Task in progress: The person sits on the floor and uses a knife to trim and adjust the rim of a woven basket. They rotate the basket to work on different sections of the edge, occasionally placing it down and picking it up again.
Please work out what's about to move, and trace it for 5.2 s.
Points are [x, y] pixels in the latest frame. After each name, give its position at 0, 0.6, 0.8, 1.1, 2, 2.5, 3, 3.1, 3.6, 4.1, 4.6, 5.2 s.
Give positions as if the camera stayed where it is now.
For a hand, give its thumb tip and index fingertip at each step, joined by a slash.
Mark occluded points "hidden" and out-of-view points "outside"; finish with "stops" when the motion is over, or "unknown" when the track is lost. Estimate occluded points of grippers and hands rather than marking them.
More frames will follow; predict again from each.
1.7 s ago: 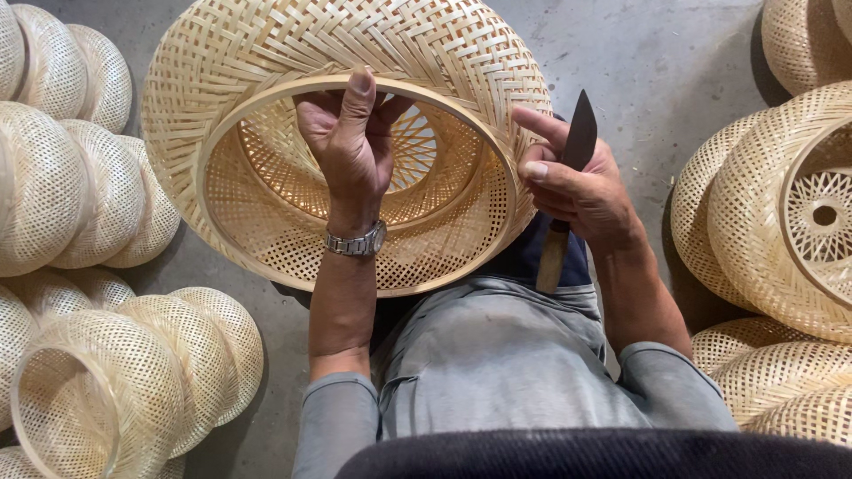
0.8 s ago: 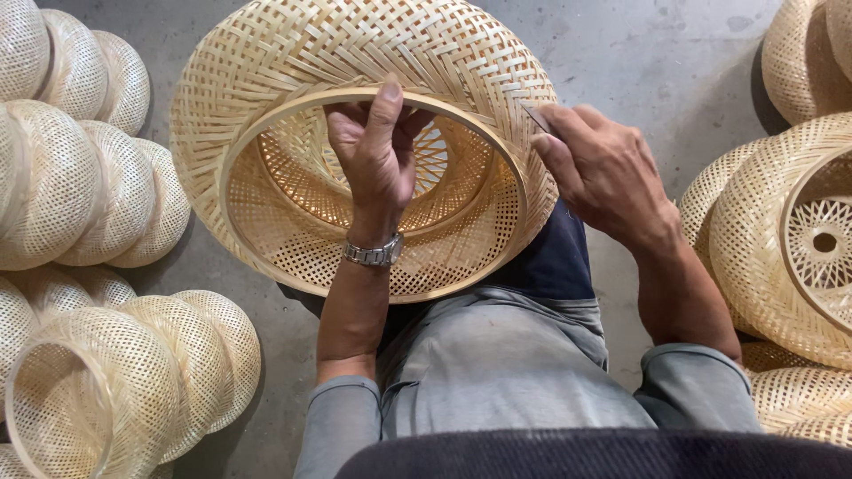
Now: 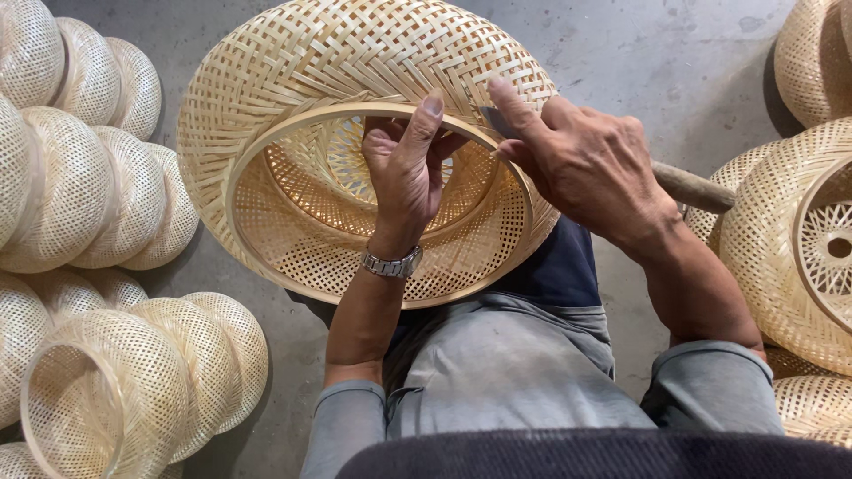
knife with wooden handle: [606, 160] [590, 156] [582, 131] [588, 176] [558, 166] [560, 167] [563, 173] [562, 172] [589, 165] [625, 162] [604, 176] [594, 152]
left hand: [430, 99]/[431, 92] [433, 105]/[437, 100] [431, 104]/[434, 102] [444, 111]/[442, 99] [444, 116]/[452, 109] [441, 115]/[449, 107] [468, 98]/[463, 89] [470, 94]/[460, 81] [460, 92]/[450, 82] [440, 94]/[446, 81] [443, 95]/[448, 81] [447, 90]/[460, 79]
right hand: [501, 154]/[497, 86] [512, 118]/[500, 72] [545, 107]/[538, 56] [537, 163]/[514, 119] [517, 158]/[488, 102] [515, 158]/[490, 104] [510, 166]/[487, 122] [507, 166]/[487, 122] [533, 137]/[532, 119] [503, 133]/[545, 145] [495, 133]/[535, 143] [500, 102]/[531, 127]

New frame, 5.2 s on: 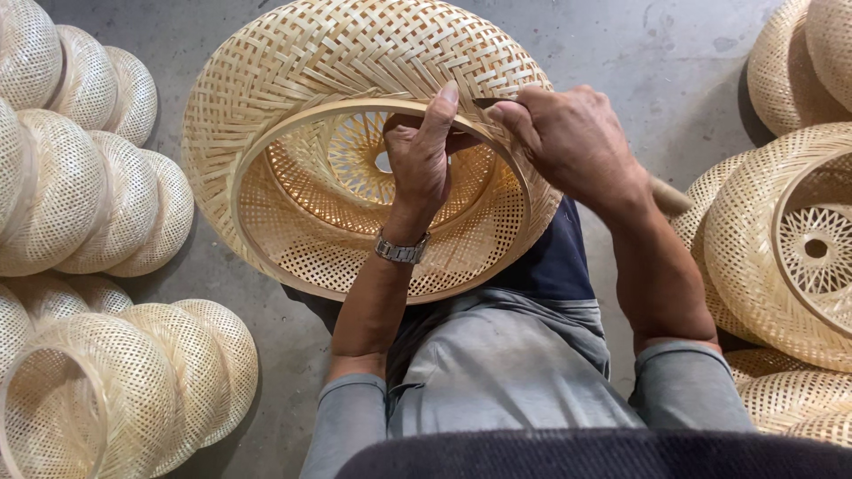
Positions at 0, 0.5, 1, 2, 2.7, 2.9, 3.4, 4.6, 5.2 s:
knife with wooden handle: [586, 154] [579, 132] [535, 126] [572, 140] [588, 136] [584, 140] [590, 115] [561, 164] [556, 165]
left hand: [443, 94]/[457, 84] [444, 97]/[460, 99] [445, 96]/[457, 86] [442, 97]/[450, 87] [442, 94]/[457, 88] [442, 97]/[458, 88] [437, 96]/[457, 94] [392, 104]/[406, 102] [393, 104]/[409, 104]
right hand: [494, 106]/[525, 131] [512, 118]/[528, 105] [481, 108]/[499, 66] [524, 111]/[532, 80] [510, 133]/[500, 72] [504, 142]/[488, 84] [535, 77]/[544, 26] [508, 157]/[502, 108] [510, 156]/[501, 106]

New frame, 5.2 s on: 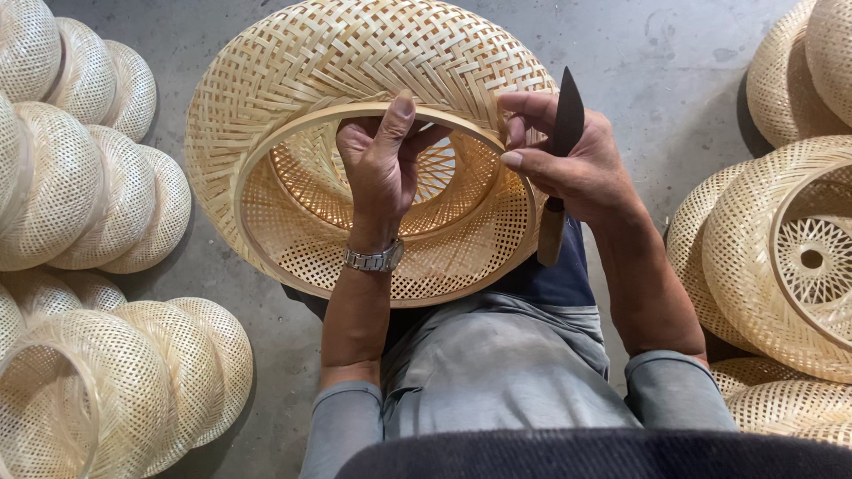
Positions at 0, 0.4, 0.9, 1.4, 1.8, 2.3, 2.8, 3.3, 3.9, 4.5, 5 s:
woven bamboo basket: [374, 149] [378, 149] [377, 147] [383, 149] [377, 146] [385, 135] [389, 138] [387, 138] [387, 139] [347, 146] [359, 154]
knife with wooden handle: [559, 166] [595, 131] [569, 150] [600, 129] [620, 124] [649, 118] [646, 124] [662, 136] [643, 134] hidden hidden
left hand: [399, 101]/[414, 102] [400, 103]/[413, 105] [400, 103]/[413, 103] [394, 108]/[410, 111] [344, 83]/[358, 82] [374, 80]/[387, 80] [381, 83]/[394, 85] [387, 89]/[400, 85] [392, 92]/[408, 90] [412, 100]/[433, 112] [354, 94]/[389, 96]
right hand: [514, 156]/[505, 106] [536, 106]/[551, 72] [509, 136]/[514, 106] [519, 117]/[548, 52] [527, 96]/[547, 29] [529, 137]/[521, 70] [538, 127]/[512, 103] [579, 113]/[582, 56] [555, 114]/[540, 83] [534, 154]/[556, 75] [563, 105]/[565, 56]

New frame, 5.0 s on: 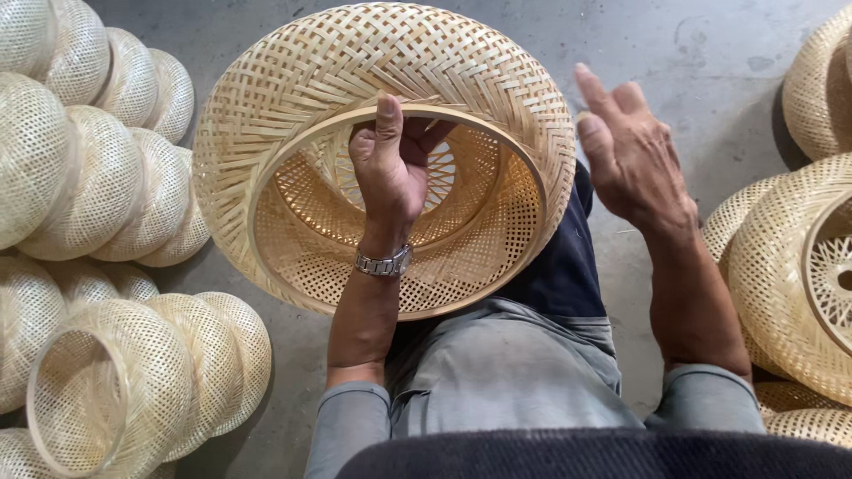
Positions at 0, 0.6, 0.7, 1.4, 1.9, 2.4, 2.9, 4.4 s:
woven bamboo basket: [383, 160] [374, 166] [372, 166] [375, 165] [378, 164] [380, 162] [385, 152] [430, 157]
knife with wooden handle: hidden [586, 141] [582, 138] [560, 146] [572, 131] [596, 102] [639, 105] [736, 105]
left hand: [382, 102]/[415, 104] [372, 123]/[416, 104] [372, 124]/[416, 103] [372, 124]/[414, 102] [374, 122]/[421, 103] [377, 120]/[428, 110] [398, 100]/[424, 103] [493, 115]/[515, 112]
right hand: [587, 119]/[590, 71] [476, 147]/[454, 70] [473, 150]/[444, 77] [467, 145]/[439, 105] [471, 142]/[442, 105] [498, 111]/[472, 61] [531, 116]/[508, 49] [575, 174]/[538, 139]

